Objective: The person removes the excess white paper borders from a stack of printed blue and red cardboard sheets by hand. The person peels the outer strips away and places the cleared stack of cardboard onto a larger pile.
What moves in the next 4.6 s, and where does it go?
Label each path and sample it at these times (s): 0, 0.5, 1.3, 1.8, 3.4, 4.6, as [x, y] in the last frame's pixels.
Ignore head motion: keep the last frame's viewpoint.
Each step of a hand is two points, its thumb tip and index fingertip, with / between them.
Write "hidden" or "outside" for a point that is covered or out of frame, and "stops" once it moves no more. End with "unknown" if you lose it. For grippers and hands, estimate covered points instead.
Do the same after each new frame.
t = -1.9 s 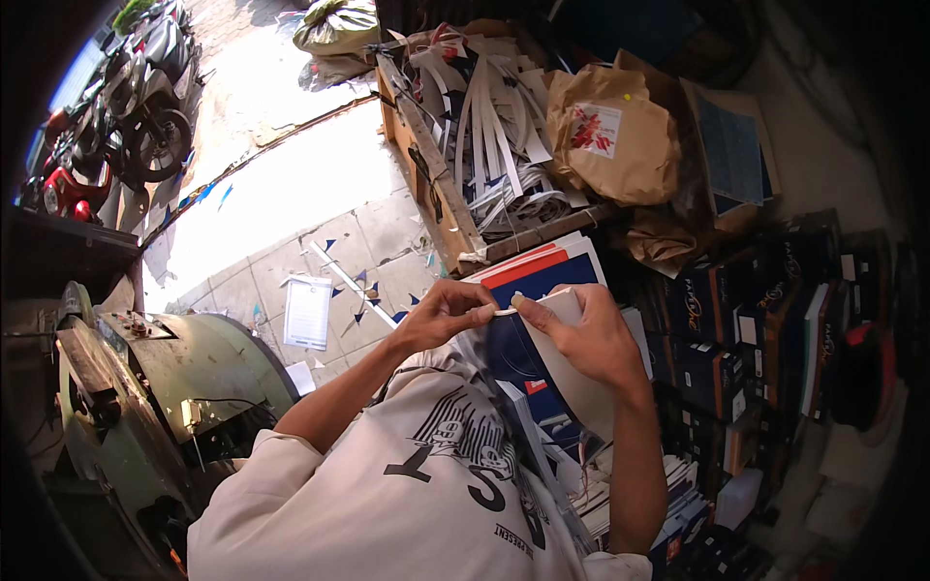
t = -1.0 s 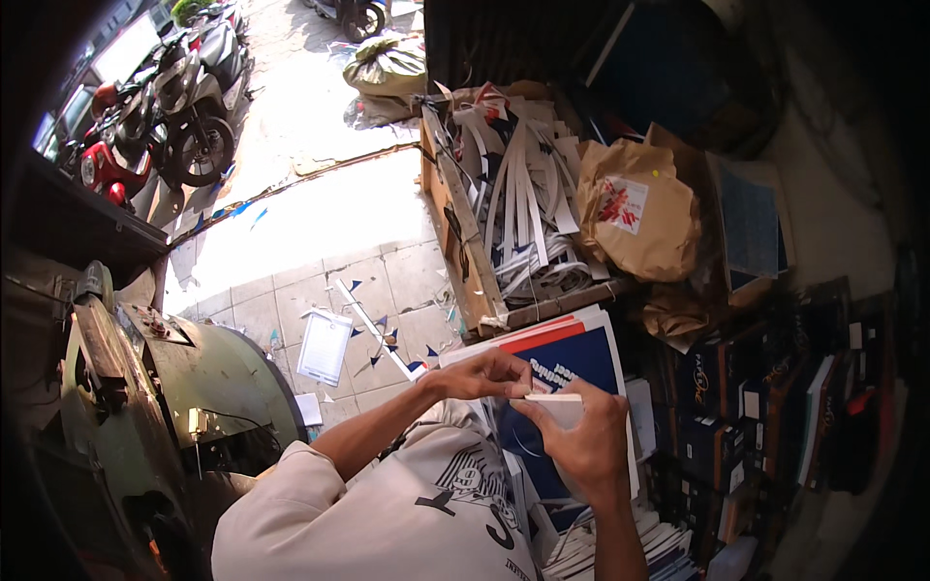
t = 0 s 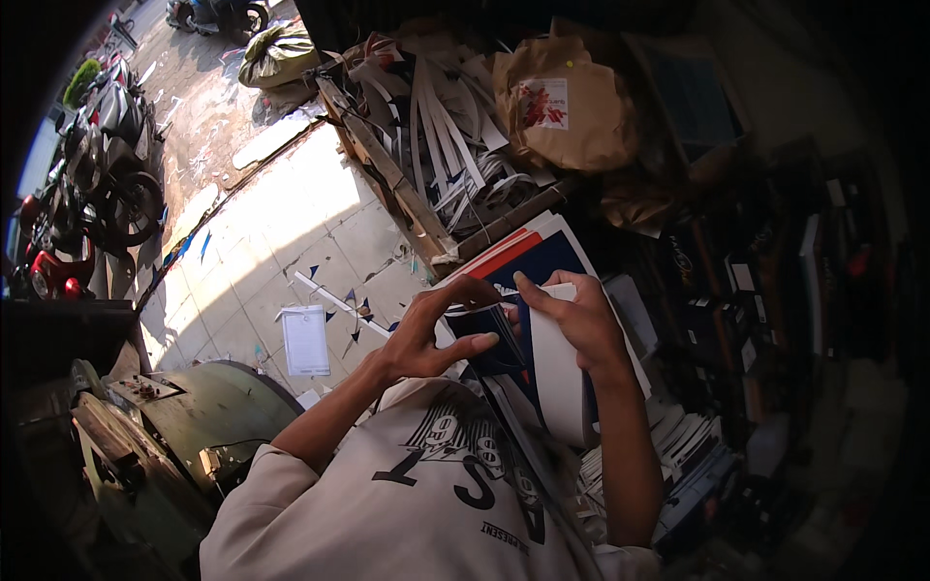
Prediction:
stack of blue and red die-cut cardboard sheets: [509, 385] [517, 399] [502, 382] [515, 408] [567, 395] [741, 351]
bunch of white paper border offcuts: [559, 363] [546, 357] [534, 358] [546, 288] [602, 312] [754, 151]
left hand: [490, 347]/[491, 297] [508, 331]/[493, 325] [492, 289]/[471, 310] [492, 326]/[477, 326] [543, 286]/[537, 289] [785, 273]/[768, 204]
right hand: [518, 278]/[532, 298] [511, 295]/[512, 301] [535, 285]/[528, 302] [580, 295]/[586, 298] [605, 353]/[651, 299] [691, 458]/[673, 473]

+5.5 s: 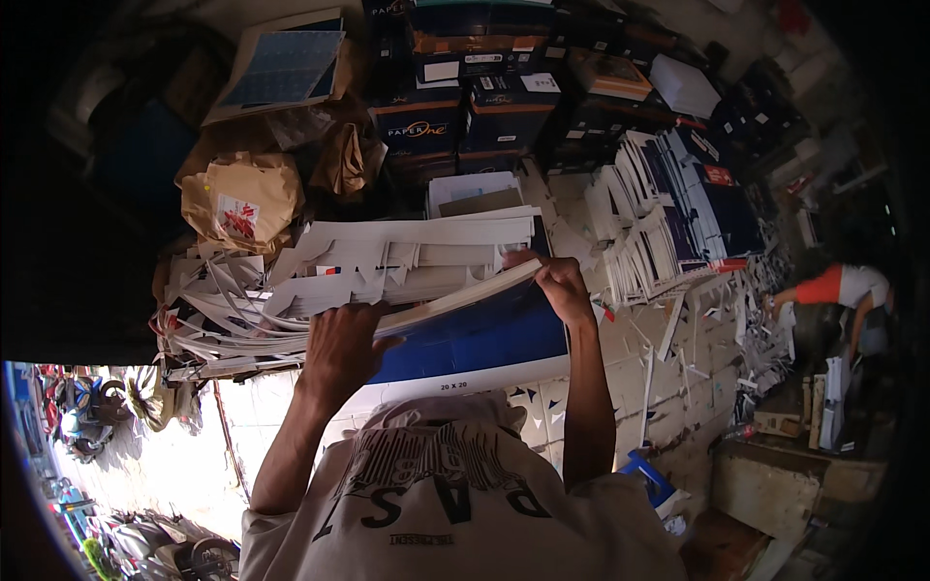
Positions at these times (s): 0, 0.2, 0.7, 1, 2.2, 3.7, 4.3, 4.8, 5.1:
stack of blue and red die-cut cardboard sheets: [443, 317] [413, 329] [410, 329] [406, 338] [404, 340] [386, 355] [380, 337] [373, 347] [431, 345]
bunch of white paper border offcuts: [421, 283] [374, 296] [379, 298] [375, 306] [378, 320] [363, 331] [351, 298] [337, 318] [341, 333]
left hand: [411, 337]/[393, 313] [490, 305]/[480, 285] [508, 291]/[497, 278] [506, 286]/[487, 278] [528, 280]/[510, 278] [520, 265]/[499, 260] [473, 280]/[454, 270] [469, 288]/[459, 271] [471, 291]/[462, 280]
right hand: [540, 269]/[525, 259] [543, 274]/[523, 285] [518, 282]/[512, 274] [504, 271]/[503, 260] [492, 302]/[505, 287] [487, 288]/[501, 269] [478, 300]/[499, 272] [476, 292]/[499, 277] [485, 291]/[498, 284]

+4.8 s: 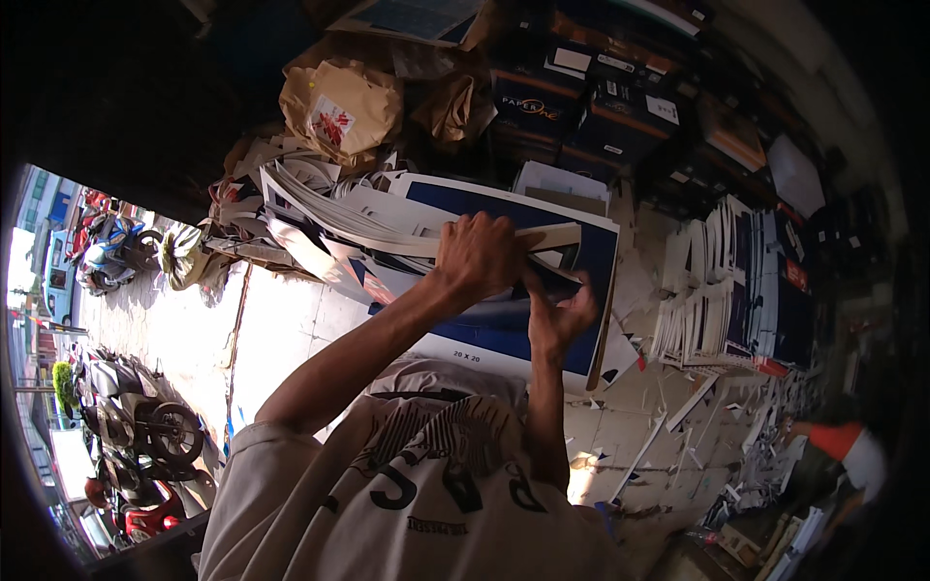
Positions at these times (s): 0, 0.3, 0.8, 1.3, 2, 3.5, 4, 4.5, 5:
stack of blue and red die-cut cardboard sheets: [407, 279] [463, 300] [455, 304] [455, 305] [438, 305] [468, 378] [467, 367] [412, 332] [358, 322]
bunch of white paper border offcuts: [385, 237] [382, 252] [377, 249] [372, 256] [369, 247] [400, 322] [396, 315] [338, 279] [311, 253]
left hand: [522, 262]/[519, 243] [522, 266]/[519, 253] [534, 232]/[501, 252] [532, 236]/[501, 248] [511, 240]/[483, 247] [453, 401]/[475, 395] [450, 408]/[470, 398] [472, 372]/[500, 357] [318, 307]/[281, 266]
right hand: [527, 269]/[554, 266] [536, 271]/[551, 271] [534, 270]/[552, 271] [515, 285]/[539, 267] [515, 297]/[538, 303] [487, 353]/[501, 377] [490, 343]/[496, 368] [376, 274]/[432, 270] [310, 275]/[337, 270]

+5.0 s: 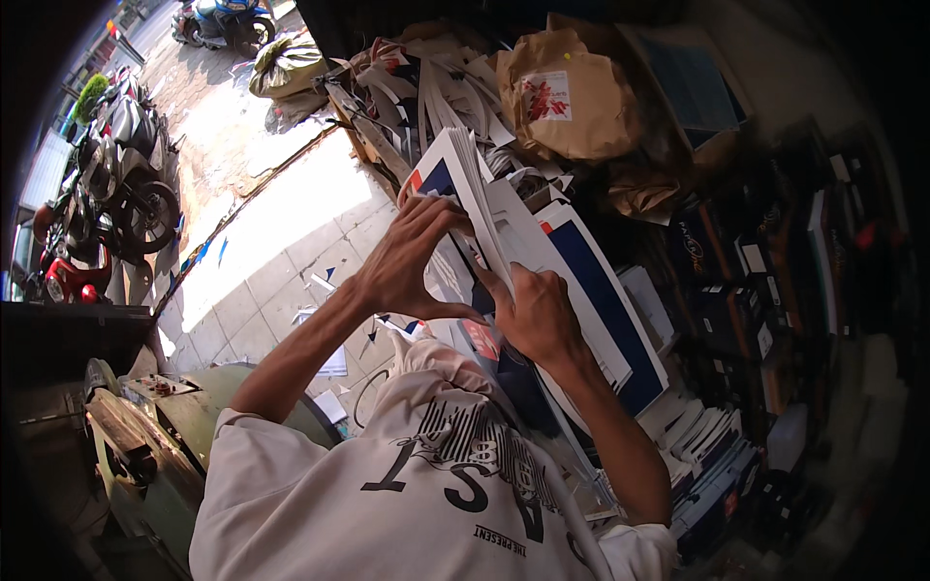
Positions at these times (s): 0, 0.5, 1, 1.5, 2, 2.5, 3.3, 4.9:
stack of blue and red die-cut cardboard sheets: [509, 370] [508, 398] [519, 390] [506, 370] [480, 362] [499, 371] [486, 351] [682, 556]
bunch of white paper border offcuts: [501, 254] [521, 282] [567, 279] [621, 298] [644, 324] [666, 303] [604, 82] hidden
left hand: [474, 319]/[477, 251] [431, 308]/[444, 279] [499, 359]/[525, 314] [498, 356]/[506, 342] [493, 354]/[491, 344] [502, 354]/[486, 344] [476, 384]/[487, 379] [650, 504]/[650, 491]
right hand: [487, 277]/[510, 292] [506, 286]/[511, 306] [558, 281]/[544, 318] [577, 321]/[549, 351] [541, 366]/[534, 350] [645, 344]/[633, 341] outside outside

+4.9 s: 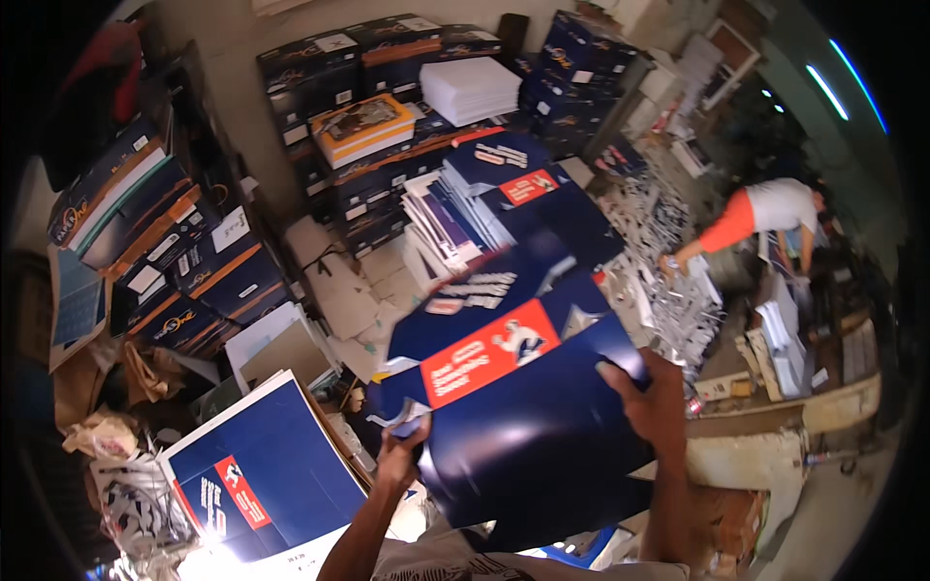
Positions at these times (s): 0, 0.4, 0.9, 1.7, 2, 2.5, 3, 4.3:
stack of blue and red die-cut cardboard sheets: [516, 385] [609, 220] [549, 212] [538, 204] stops
stack of blue and red printed sheets with white borders: [269, 479] [269, 479] [269, 479] [269, 479] [269, 479] [273, 479] [247, 486] [219, 499]
left hand: [422, 423]/[413, 409] [533, 243]/[509, 231] [530, 195]/[516, 189] [486, 549]/[551, 455] [231, 483]/[220, 477] [206, 507]/[209, 509] [180, 510]/[178, 511] [145, 518]/[128, 508]
right hand: [603, 369]/[618, 361] [713, 192]/[733, 184] [592, 268]/[594, 267] [447, 343]/[451, 344] [321, 419]/[336, 403] [307, 406]/[336, 397] [307, 415]/[323, 406] [288, 463]/[295, 439]

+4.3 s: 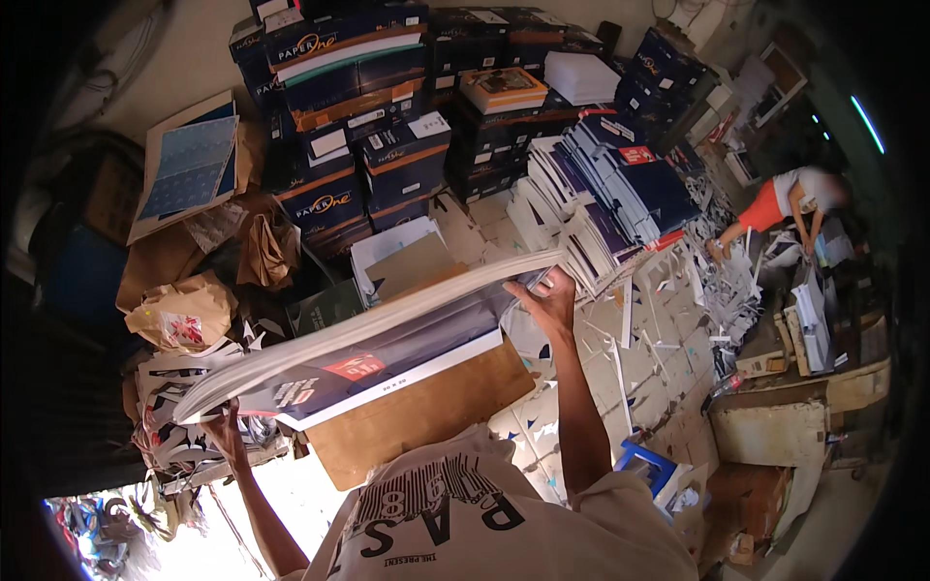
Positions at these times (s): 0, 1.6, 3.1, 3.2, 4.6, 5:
stack of blue and red printed sheets with white borders: [385, 349] [357, 408] [341, 487] [339, 486] [334, 480] [306, 483]
left hand: [233, 402]/[207, 393] [265, 463]/[256, 458] [287, 468]/[317, 491] [288, 468]/[318, 491] [308, 444]/[309, 430] [326, 496]/[287, 475]
right hand: [509, 286]/[520, 265] [394, 381]/[383, 282] [276, 452]/[320, 455] [275, 457]/[318, 457] [353, 524]/[338, 509] [361, 462]/[379, 411]

